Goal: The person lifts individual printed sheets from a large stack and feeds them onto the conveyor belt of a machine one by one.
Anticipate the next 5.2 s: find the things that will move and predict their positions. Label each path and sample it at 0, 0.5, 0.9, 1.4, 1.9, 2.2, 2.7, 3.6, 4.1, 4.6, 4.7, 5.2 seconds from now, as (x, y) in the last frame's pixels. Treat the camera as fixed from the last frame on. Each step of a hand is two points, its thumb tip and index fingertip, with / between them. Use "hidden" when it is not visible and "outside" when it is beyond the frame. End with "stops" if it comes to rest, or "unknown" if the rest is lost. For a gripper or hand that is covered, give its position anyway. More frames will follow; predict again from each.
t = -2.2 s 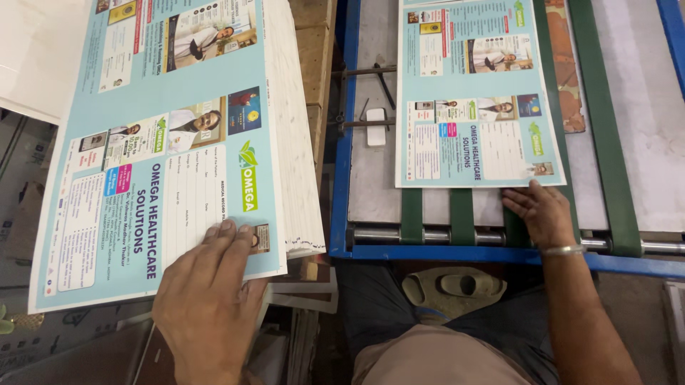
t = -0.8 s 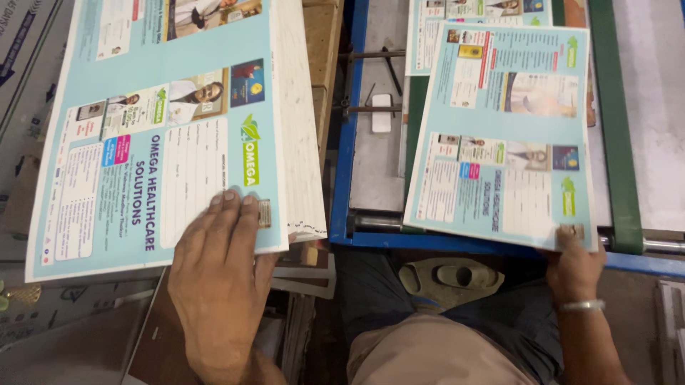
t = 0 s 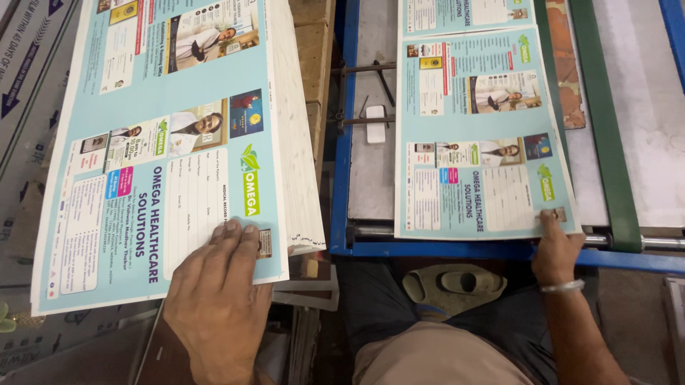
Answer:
light blue printed sheet: (479, 129) (465, 15) (465, 15) (465, 15) (465, 15) (465, 15) (465, 15) hidden hidden hidden hidden hidden
light blue printed sheet: (166, 115) (162, 117) (192, 125) (424, 93) (481, 143) (479, 158) (482, 131) (468, 53) stops
light blue printed sheet: hidden hidden (50, 178) (50, 178) (162, 104) (166, 101) (173, 106) (161, 105) (163, 105) (205, 112) (274, 101) (481, 94)
light blue printed sheet: hidden hidden hidden hidden hidden hidden hidden hidden hidden (60, 153) (60, 153) (156, 97)
left hand: (268, 264)/(249, 230) (269, 270)/(248, 231) (271, 262)/(268, 219) (323, 270)/(282, 222) (263, 250)/(249, 212) (265, 255)/(245, 213) (258, 257)/(247, 220) (237, 253)/(225, 210) (246, 253)/(230, 214) (294, 238)/(287, 197) (386, 254)/(382, 210) (282, 256)/(254, 213)
right hand: (546, 212)/(557, 218) (535, 213)/(529, 206) (485, 227)/(464, 204) (519, 187)/(518, 183) (560, 239)/(563, 231) (558, 259)/(561, 250) (556, 218)/(559, 210) (509, 227)/(499, 218) (428, 359)/(403, 345) (424, 292)/(403, 263) (439, 267)/(407, 239) (545, 193)/(546, 186)

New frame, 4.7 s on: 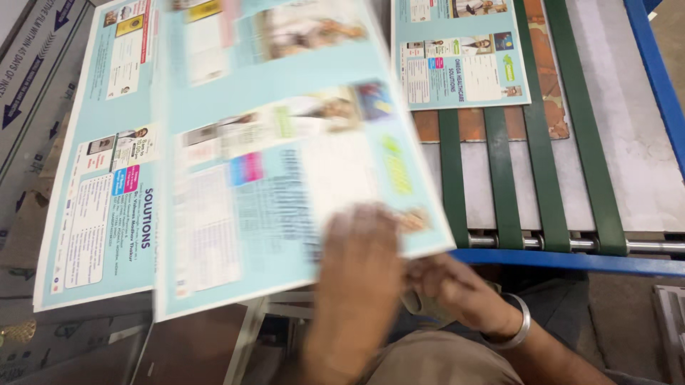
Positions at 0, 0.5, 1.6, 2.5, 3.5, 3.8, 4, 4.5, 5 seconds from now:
light blue printed sheet: (284, 123) (473, 113) (444, 35) (444, 35) (444, 35) (444, 35) (444, 35) hidden hidden
light blue printed sheet: (112, 139) (167, 118) (176, 129) (282, 125) (469, 156) (465, 135) (463, 123) outside outside
light blue printed sheet: hidden hidden hidden (106, 129) (168, 116) (167, 116) (166, 117) (162, 122) (152, 115)
left hand: (387, 266)/(383, 223) (286, 269)/(258, 227) (267, 278)/(252, 241) (412, 294)/(388, 236) (262, 266)/(249, 220) (262, 264)/(251, 223) (261, 267)/(250, 224) (259, 278)/(245, 231) (208, 254)/(209, 216)
right hand: (439, 277)/(407, 250) (538, 204)/(539, 196) (529, 203)/(522, 200) (446, 215)/(427, 205) (553, 253)/(553, 247) (546, 221)/(543, 220) (543, 197)/(550, 201) (527, 209)/(519, 206) (456, 202)/(441, 192)

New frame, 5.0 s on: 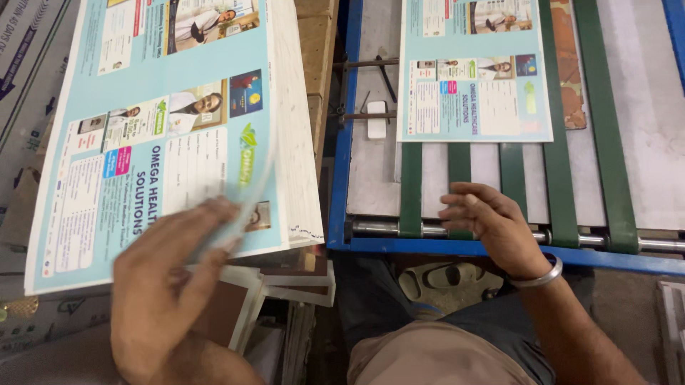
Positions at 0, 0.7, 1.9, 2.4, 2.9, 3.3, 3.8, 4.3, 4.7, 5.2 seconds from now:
light blue printed sheet: (161, 96) (331, 85) (520, 94) outside stops
light blue printed sheet: hidden (120, 100) (163, 83) (161, 76) (159, 98) outside (508, 121) (499, 107) (494, 82) (480, 13)
light blue printed sheet: hidden hidden hidden hidden hidden (133, 53) (172, 79) (172, 73) (175, 73) (168, 77)
left hand: (216, 243)/(218, 204) (371, 303)/(336, 236) (259, 236)/(256, 212) (254, 248)/(231, 197) (244, 220)/(218, 184) (381, 244)/(379, 230) (262, 243)/(243, 195) (260, 240)/(247, 196) (266, 250)/(251, 199) (233, 233)/(234, 179)
right hand: (471, 198)/(454, 187) (501, 177)/(496, 178) (579, 193)/(564, 199) (558, 207)/(546, 206) (481, 207)/(459, 198) (512, 173)/(505, 166) (568, 230)/(572, 224) (559, 229)/(555, 229) (549, 186)/(553, 186) (531, 204)/(526, 196)

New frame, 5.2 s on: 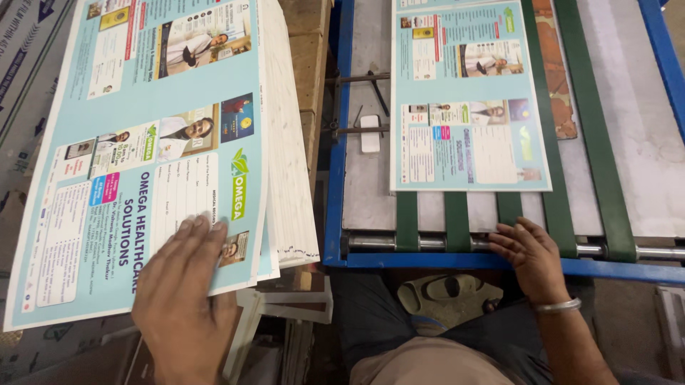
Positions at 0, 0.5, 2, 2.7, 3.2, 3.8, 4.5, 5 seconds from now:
light blue printed sheet: (150, 123) (256, 122) (474, 144) (465, 84) stops
light blue printed sheet: hidden (85, 132) (157, 119) (157, 121) (158, 119) (168, 119) (457, 129) (480, 136)
left hand: (219, 275)/(219, 221) (389, 256)/(376, 200) (252, 276)/(244, 237) (258, 289)/(245, 236) (264, 283)/(243, 231) (252, 244)/(257, 213) (273, 275)/(240, 231) (260, 272)/(241, 236)
right hand: (520, 225)/(514, 216) (439, 223)/(408, 202) (550, 235)/(546, 240) (534, 222)/(522, 218) (513, 195)/(492, 200) (466, 216)/(414, 194) (560, 221)/(560, 216) (559, 223)/(557, 221)

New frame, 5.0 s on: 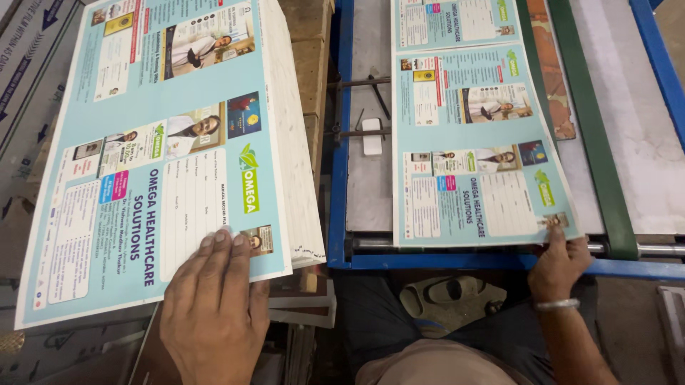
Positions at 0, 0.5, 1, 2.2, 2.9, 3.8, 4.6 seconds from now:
light blue printed sheet: (474, 141) (468, 91) (468, 91) (468, 91) (468, 91) hidden hidden
light blue printed sheet: (161, 123) (162, 124) (159, 122) (485, 165) (476, 136) (452, 20) (452, 20)
light blue printed sheet: hidden hidden (261, 216) (161, 118) (169, 125) (153, 118) (470, 95)
left hand: (259, 278)/(240, 242) (254, 287)/(239, 250) (203, 253)/(202, 220) (262, 268)/(246, 231) (266, 277)/(252, 239) (184, 255)/(173, 215) (300, 270)/(265, 220)
right hand: (557, 226)/(555, 224) (543, 207)/(535, 205) (494, 215)/(480, 208) (538, 265)/(549, 250) (528, 213)/(535, 207) (490, 208)/(477, 203) (520, 191)/(525, 189)

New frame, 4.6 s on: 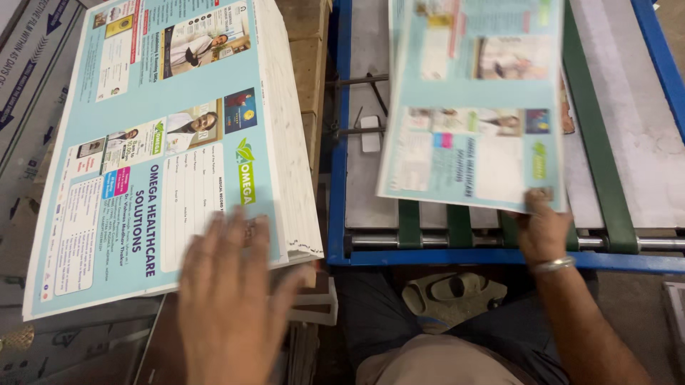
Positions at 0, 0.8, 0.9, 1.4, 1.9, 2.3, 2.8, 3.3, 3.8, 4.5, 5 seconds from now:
light blue printed sheet: (476, 94) (478, 155) (479, 144) (470, 111) outside stops
light blue printed sheet: (158, 120) (165, 119) (169, 125) (166, 125) (153, 114) (140, 98) (153, 117) (143, 118) (378, 110) (480, 98) (474, 57)
light blue printed sheet: hidden hidden hidden hidden hidden hidden hidden (234, 225) (234, 225) (165, 138) (152, 140)
left hand: (306, 272)/(271, 222) (264, 275)/(250, 232) (262, 275)/(251, 233) (266, 267)/(251, 232) (260, 263)/(243, 212) (206, 257)/(198, 202) (206, 271)/(197, 210) (175, 261)/(170, 209) (442, 300)/(413, 241) (249, 285)/(245, 245) (219, 278)/(221, 232)
right hand: (526, 190)/(530, 187) (545, 253)/(545, 248) (544, 237)/(551, 236) (537, 193)/(529, 191) (539, 225)/(531, 219) (534, 222)/(526, 221) (532, 225)/(526, 223) (483, 221)/(472, 213) (460, 202)/(454, 192) (527, 164)/(537, 153) (508, 181)/(504, 178)

